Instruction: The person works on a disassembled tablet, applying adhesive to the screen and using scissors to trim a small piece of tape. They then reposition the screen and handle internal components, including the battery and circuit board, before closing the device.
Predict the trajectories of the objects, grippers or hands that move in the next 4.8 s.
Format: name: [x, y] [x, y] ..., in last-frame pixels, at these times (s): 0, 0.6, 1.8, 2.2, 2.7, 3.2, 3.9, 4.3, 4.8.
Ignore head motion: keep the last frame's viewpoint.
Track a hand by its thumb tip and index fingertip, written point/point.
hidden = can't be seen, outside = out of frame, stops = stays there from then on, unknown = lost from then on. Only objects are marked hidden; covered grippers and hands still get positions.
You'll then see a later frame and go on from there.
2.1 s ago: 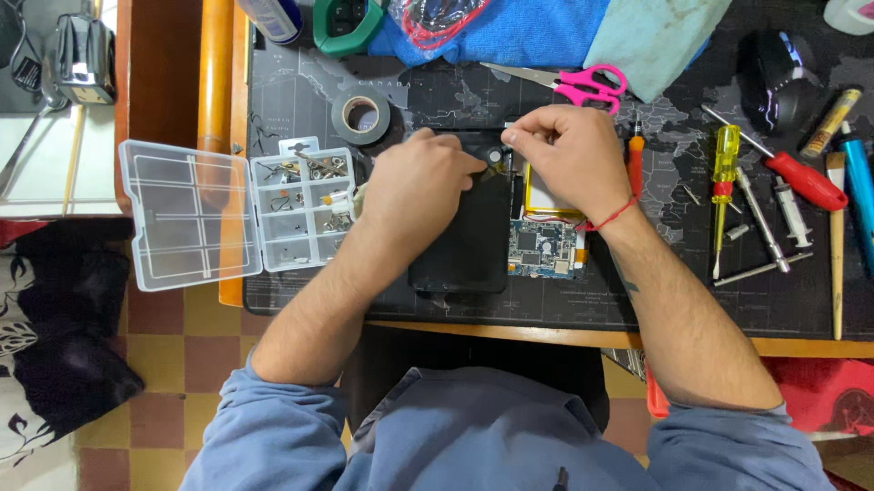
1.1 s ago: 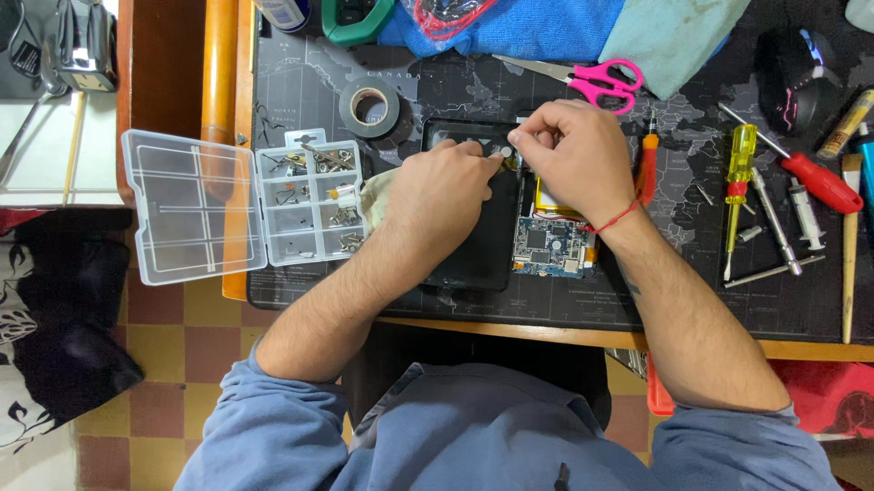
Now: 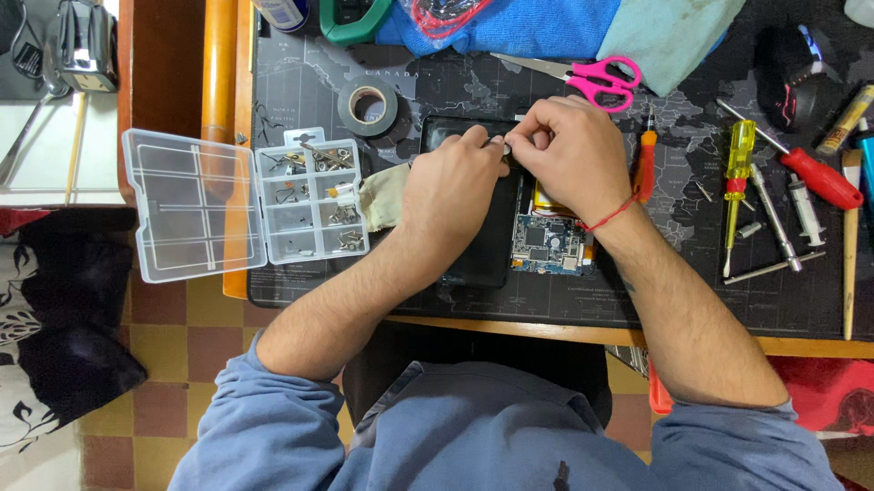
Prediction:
left hand: [494, 177]/[494, 146] [502, 147]/[497, 148] [498, 161]/[492, 157] [496, 161]/[487, 149] [489, 162]/[491, 147] [496, 161]/[494, 149] [498, 162]/[488, 157] [495, 161]/[485, 153] [494, 161]/[478, 154]
right hand: [517, 138]/[520, 143] [515, 139]/[527, 144] [505, 142]/[515, 141] [533, 131]/[516, 136] [536, 139]/[511, 138] [538, 136]/[515, 140] [535, 140]/[515, 144] [529, 143]/[517, 148] [525, 143]/[510, 144]

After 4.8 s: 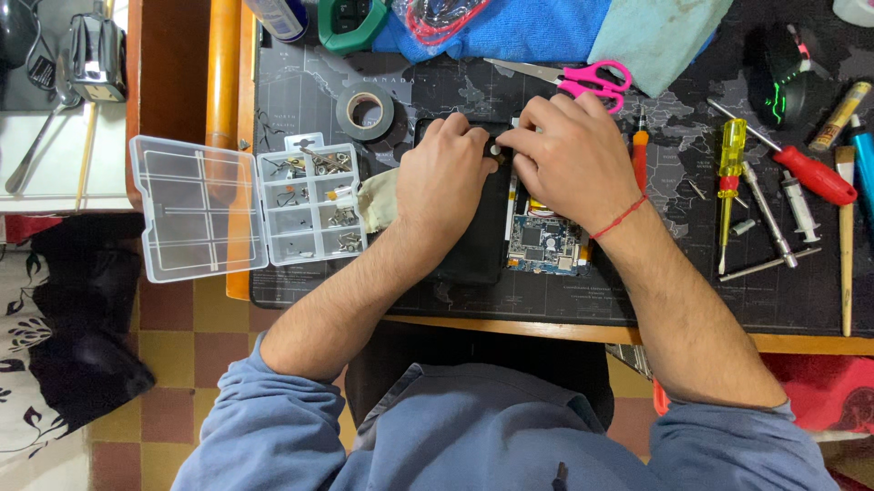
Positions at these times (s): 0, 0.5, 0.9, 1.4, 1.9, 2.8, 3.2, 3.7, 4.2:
left hand: [490, 161]/[475, 155] [491, 160]/[475, 153] [489, 162]/[475, 148] [491, 157]/[483, 150] [491, 164]/[491, 145] [436, 165]/[426, 177] [419, 268]/[394, 274] [415, 260]/[403, 266] [436, 267]/[403, 229]
right hand: [519, 143]/[504, 145] [520, 145]/[502, 143] [524, 140]/[499, 136] [546, 133]/[520, 126] [523, 158]/[526, 165] [566, 131]/[542, 132] [558, 137]/[535, 138] [518, 167]/[520, 154] [517, 169]/[518, 155]

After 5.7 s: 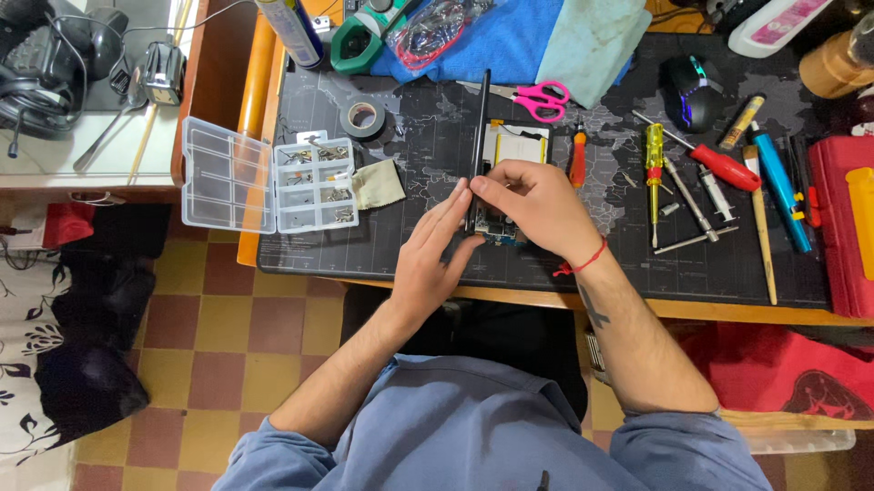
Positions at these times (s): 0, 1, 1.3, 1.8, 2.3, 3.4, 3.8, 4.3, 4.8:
black tablet back cover: [479, 150] [511, 168] [512, 176] stops
left hand: [481, 233]/[468, 190] [461, 215]/[464, 192] [462, 219]/[462, 189] [468, 223]/[470, 189] [469, 223]/[471, 188] [485, 219]/[489, 185] [485, 202]/[484, 173] [488, 247]/[492, 205] [485, 248]/[494, 206]
right hand: [476, 180]/[480, 196] [539, 198]/[541, 210] [545, 208]/[544, 221] [542, 218]/[549, 226] [540, 228]/[552, 231] [533, 220]/[551, 169] [531, 207]/[552, 162] [530, 212]/[551, 177] [533, 209]/[549, 184]

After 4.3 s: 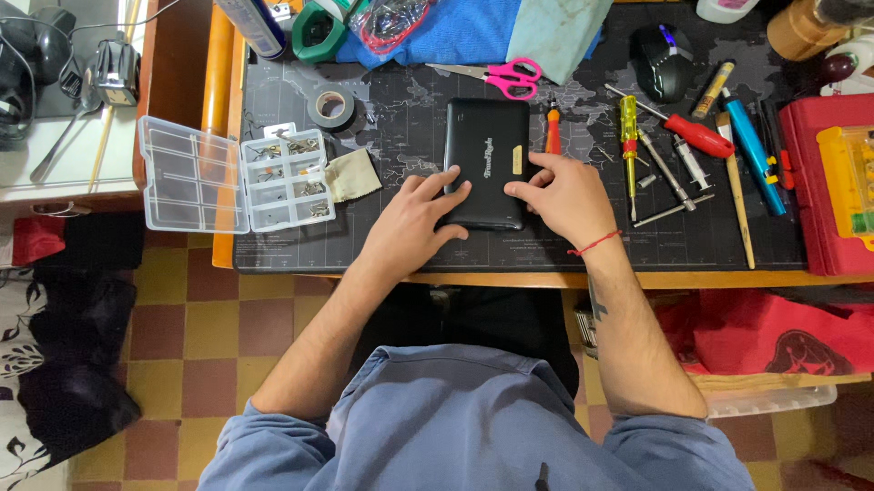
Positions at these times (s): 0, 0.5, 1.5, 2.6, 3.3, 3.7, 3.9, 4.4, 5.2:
black tablet back cover: [486, 162] [485, 162] [484, 156] [464, 180] [456, 178] [456, 176] [455, 176] [460, 161] [467, 149]
left hand: [468, 231]/[469, 189] [465, 233]/[471, 190] [470, 208]/[468, 184] [476, 160]/[454, 117] [469, 225]/[468, 164] [437, 270]/[458, 202] [439, 258]/[452, 209] [448, 235]/[456, 204] [456, 194]/[455, 159]
right hand: [508, 193]/[527, 157] [510, 191]/[526, 164] [511, 185]/[521, 143] [491, 211]/[487, 182] [485, 222]/[487, 184] [486, 221]/[486, 185] [490, 221]/[487, 187] [497, 211]/[501, 164] [524, 158]/[514, 155]

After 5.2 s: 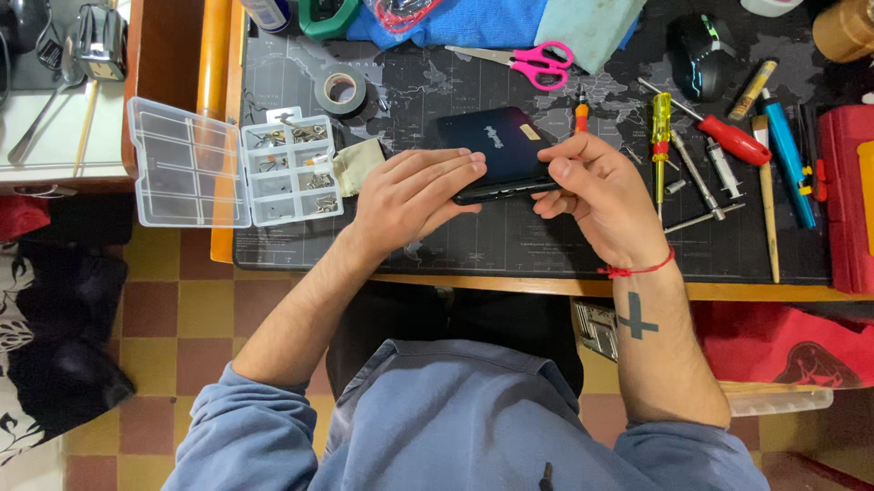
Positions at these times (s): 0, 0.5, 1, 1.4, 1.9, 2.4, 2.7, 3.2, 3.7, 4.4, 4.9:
black tablet back cover: [494, 151] [493, 156] [489, 159] [507, 100] [470, 114] hidden hidden hidden hidden hidden hidden
tablet screen assembly with battery and circuit board: hidden hidden hidden hidden hidden [458, 131] [450, 143] [463, 152] [475, 155] [482, 160] [487, 155]
left hand: [483, 203]/[485, 165] [478, 206]/[480, 168] [470, 231]/[476, 196] [452, 198]/[447, 125] [518, 189]/[417, 85] [462, 170]/[457, 133] [437, 166]/[422, 129] [439, 160]/[392, 111] [442, 145]/[414, 102] [455, 169]/[430, 146] [467, 182]/[454, 160]
right hand: [554, 163]/[542, 157] [559, 151]/[529, 136] [532, 175]/[528, 128] [516, 161]/[530, 105] [489, 177]/[502, 135] [484, 189]/[466, 155] [461, 214]/[484, 133] [479, 211]/[504, 146] [505, 189]/[522, 146] [529, 176]/[534, 157] [531, 171]/[538, 147]

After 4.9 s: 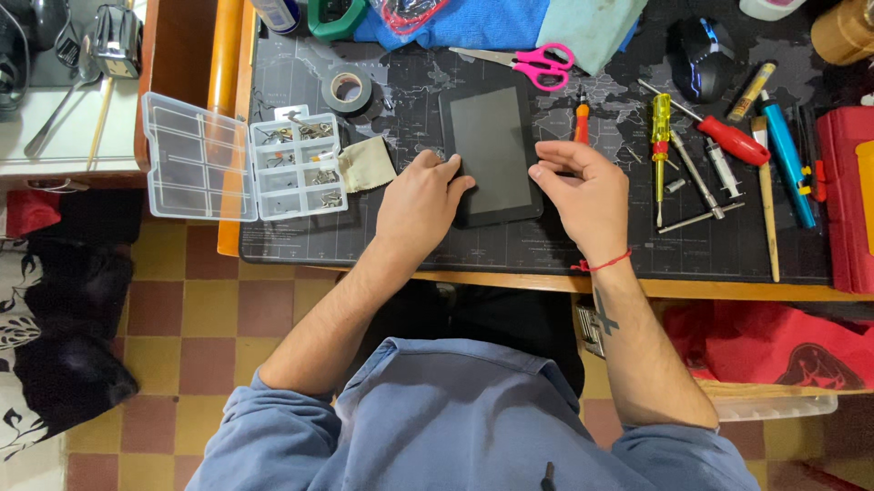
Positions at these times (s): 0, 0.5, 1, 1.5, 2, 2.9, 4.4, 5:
tablet screen assembly with battery and circuit board: [490, 153] [492, 154] [494, 148] [480, 140] [447, 130] [430, 131] [443, 133] [450, 130]
left hand: [470, 179]/[457, 158] [512, 214]/[461, 154] [515, 223]/[461, 149] [514, 221]/[459, 156] [450, 203]/[433, 150] [403, 181]/[413, 185] [421, 196]/[424, 163] [418, 193]/[417, 152]
right hand: [533, 169]/[540, 145] [534, 170]/[545, 137] [535, 170]/[548, 131] [518, 157]/[522, 132] [527, 167]/[548, 134] [528, 179]/[543, 131] [537, 173]/[541, 135] [529, 178]/[529, 141]

